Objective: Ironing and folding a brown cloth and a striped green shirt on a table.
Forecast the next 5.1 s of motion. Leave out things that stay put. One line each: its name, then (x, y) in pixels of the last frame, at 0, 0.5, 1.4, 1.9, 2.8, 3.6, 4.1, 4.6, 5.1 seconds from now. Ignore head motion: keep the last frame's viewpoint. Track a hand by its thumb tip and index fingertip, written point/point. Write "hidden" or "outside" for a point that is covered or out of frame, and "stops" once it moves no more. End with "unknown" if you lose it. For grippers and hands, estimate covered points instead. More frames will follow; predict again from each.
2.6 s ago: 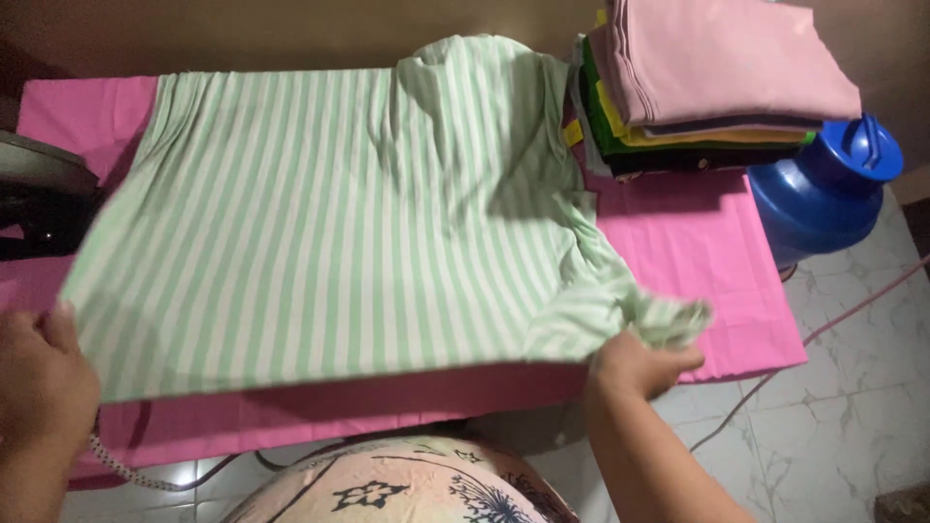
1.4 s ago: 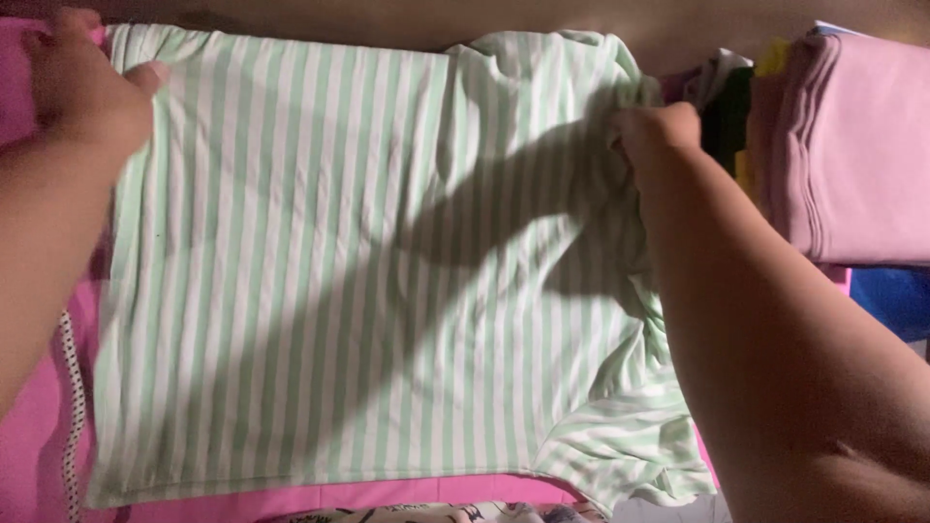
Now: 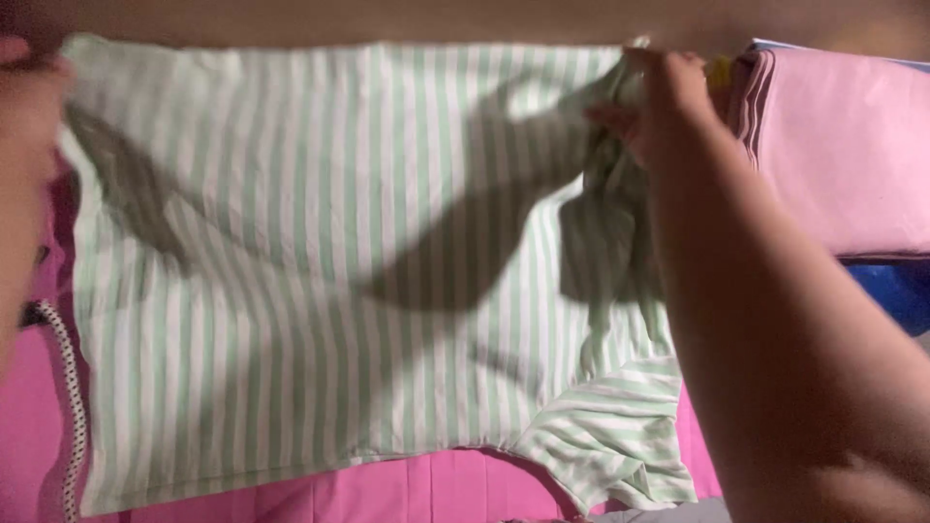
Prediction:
black and silver clothes iron: outside outside outside outside outside (82, 320) (313, 354) (212, 255) (23, 277)
left hand: (60, 73)/(33, 54) (138, 357)/(74, 318) (73, 360)/(51, 375) (36, 429)/outside outside (59, 266)/(44, 261) (327, 308)/(285, 300) (209, 197)/(174, 213) (16, 214)/outside
right hand: (627, 49)/(662, 43) (591, 339)/(644, 305) (649, 378)/(623, 359) (614, 505)/(622, 508) (580, 315)/(634, 281) (455, 383)/(540, 299) (464, 344)/(522, 319) (444, 382)/(525, 319) (443, 420)/(530, 315)

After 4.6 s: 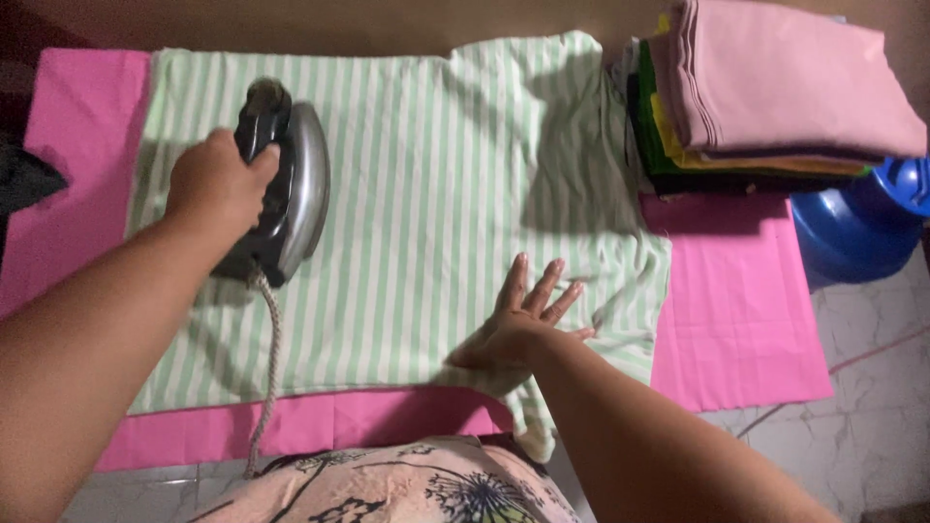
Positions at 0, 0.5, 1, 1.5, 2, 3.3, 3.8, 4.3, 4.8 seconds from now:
green and white striped shirt: (395, 221) (395, 221) (395, 221) (395, 220) (407, 215) (424, 200) (423, 190) (403, 202) (404, 210)
black and silver clothes iron: (280, 189) (142, 217) (197, 255) (272, 307) (358, 232) (531, 274) (501, 230) (520, 199) (479, 179)
left hand: (275, 155)/(246, 174) (129, 181)/(109, 221) (188, 223)/(153, 246) (264, 262)/(218, 280) (363, 194)/(318, 209) (559, 290)/(513, 268) (534, 237)/(478, 220) (559, 184)/(502, 179) (494, 150)/(450, 157)
right hand: (463, 327)/(527, 259) (464, 359)/(532, 261) (478, 354)/(528, 261) (632, 295)/(684, 286) (646, 302)/(656, 311) (663, 226)/(666, 238) (629, 197)/(635, 203) (659, 208)/(667, 211) (538, 219)/(540, 174)

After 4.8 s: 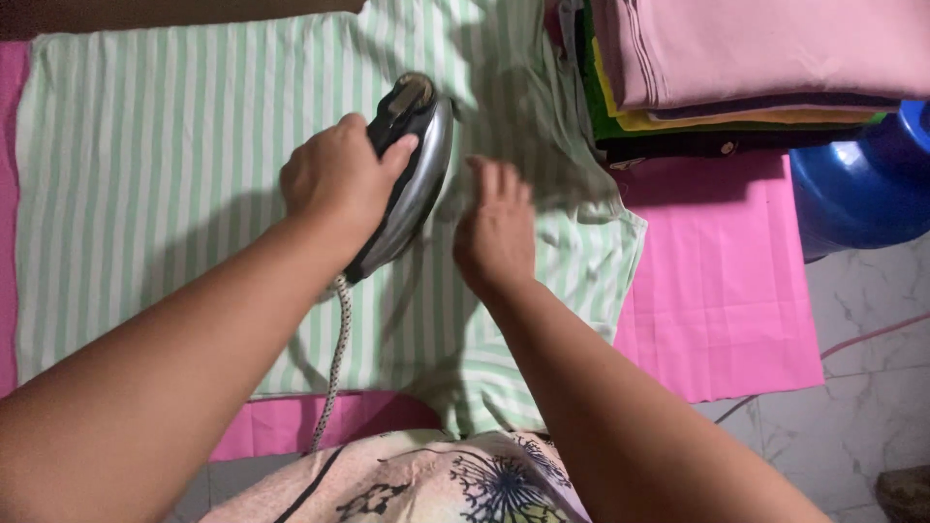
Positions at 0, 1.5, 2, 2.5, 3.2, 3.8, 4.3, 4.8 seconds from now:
green and white striped shirt: (327, 203) (327, 203) (327, 203) (327, 203) (317, 231) (318, 218) (312, 199) (331, 204)
black and silver clothes iron: (395, 182) (75, 192) (58, 368) (192, 341) (339, 361) (385, 346) (437, 294) (481, 284)
left hand: (410, 145)/(365, 157) (35, 143)/(10, 172) (31, 325)/outside (188, 344)/(176, 319) (376, 363)/(325, 351) (420, 359)/(381, 333) (483, 322)/(434, 288) (532, 305)/(481, 266)
right hand: (485, 216)/(484, 164) (353, 283)/(324, 202) (383, 352)/(366, 289) (506, 339)/(543, 289) (625, 342)/(652, 346) (632, 281)/(638, 291) (635, 244)/(637, 242) (634, 203)/(640, 209)

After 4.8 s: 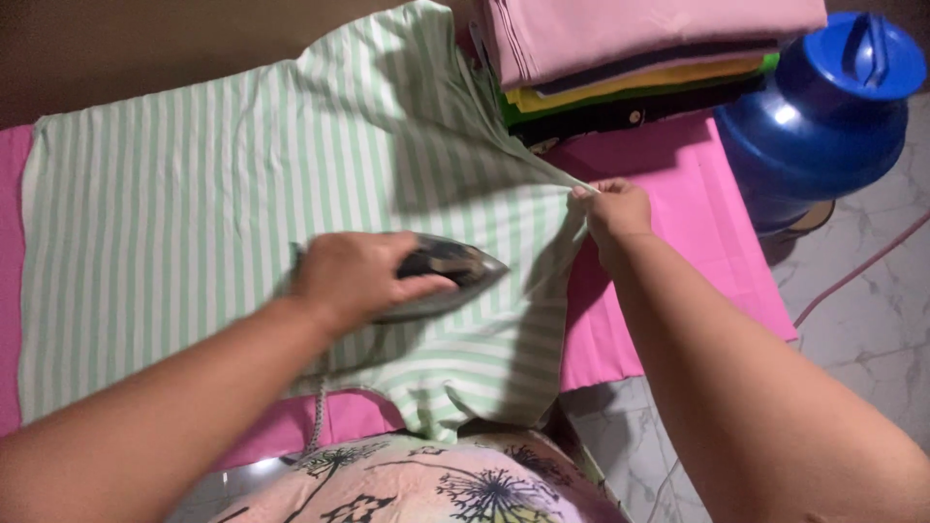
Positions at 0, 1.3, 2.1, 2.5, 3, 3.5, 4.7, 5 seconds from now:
green and white striped shirt: (298, 230) (280, 225) (283, 237) (290, 233) (282, 245) stops
black and silver clothes iron: (407, 276) (411, 241) (394, 213) (347, 256) (247, 274) (153, 212) (81, 204) (102, 277)
left hand: (454, 288)/(411, 261) (432, 214)/(389, 217) (410, 175)/(367, 184) (359, 219)/(316, 231) (237, 240)/(204, 261) (133, 169)/(114, 190) (35, 155)/(10, 171) (75, 244)/(55, 261)
right hand: (577, 186)/(585, 190) (540, 195)/(567, 187) (526, 192)/(539, 188) (559, 179)/(572, 187) (421, 274)/(408, 229) (317, 323)/(297, 228) (272, 347)/(242, 235) (272, 347)/(256, 234)

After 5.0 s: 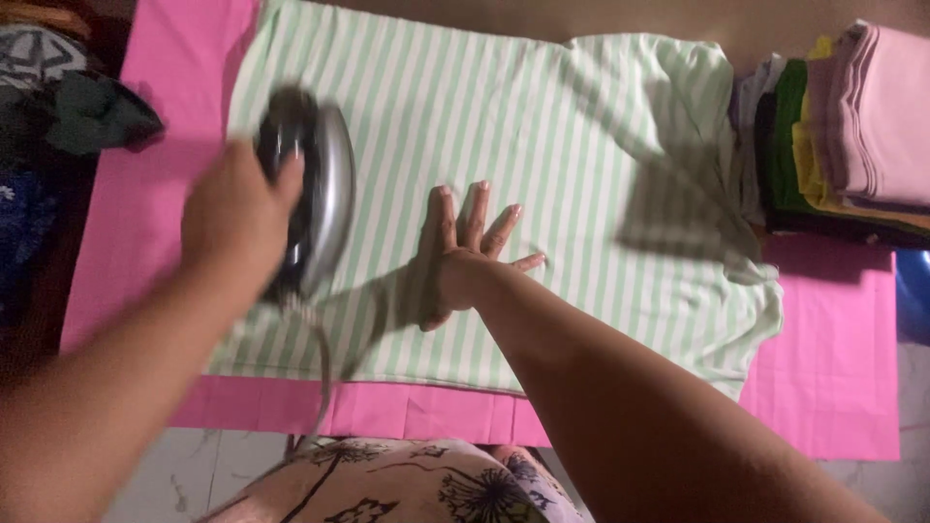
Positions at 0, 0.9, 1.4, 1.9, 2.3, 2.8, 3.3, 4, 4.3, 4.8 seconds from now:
green and white striped shirt: (487, 214) (487, 214) (487, 214) (473, 217) (468, 220) (484, 213) (506, 218) (468, 215) stops
black and silver clothes iron: (302, 200) (277, 302) (501, 370) (493, 335) (657, 345) (672, 304) (606, 262) (517, 250) (492, 212) (338, 180)
left hand: (296, 160)/(255, 165) (278, 300)/(243, 295) (540, 370)/(479, 360) (512, 330)/(463, 322) (688, 370)/(640, 324) (708, 319)/(655, 277) (644, 250)/(578, 247) (534, 217)/(486, 228) (502, 180)/(452, 186) (341, 136)/(296, 150)
right hand: (427, 320)/(441, 199) (616, 388)/(647, 339) (659, 395)/(755, 392) (717, 380)/(708, 385) (726, 278)/(733, 289) (754, 286)/(754, 297) (761, 292)/(759, 305) (615, 317)/(648, 241) (582, 352)/(579, 254) (453, 350)/(459, 242)

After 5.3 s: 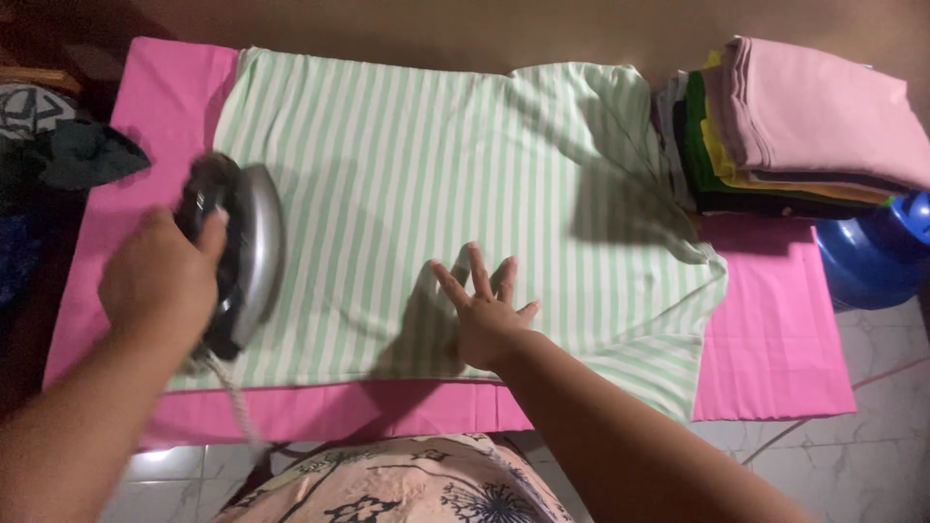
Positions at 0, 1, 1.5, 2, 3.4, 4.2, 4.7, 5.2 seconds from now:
green and white striped shirt: (448, 232) (448, 232) (448, 232) (448, 232) (460, 233) (472, 237) (471, 232) (454, 239)
black and silver clothes iron: (230, 259) (291, 151) (369, 141) (438, 229) (618, 348) (611, 307) (583, 252) (430, 277)
left hand: (226, 219)/(177, 232) (295, 97)/(261, 116) (370, 92)/(332, 103) (448, 191)/(408, 205) (639, 367)/(604, 334) (646, 313)/(600, 281) (620, 239)/(563, 226) (449, 235)/(397, 251)
right hand: (462, 349)/(431, 263) (487, 260)/(481, 202) (536, 275)/(575, 215) (571, 312)/(611, 252) (655, 369)/(665, 374) (644, 411)/(646, 403) (643, 300)/(668, 272) (638, 296)/(648, 251)

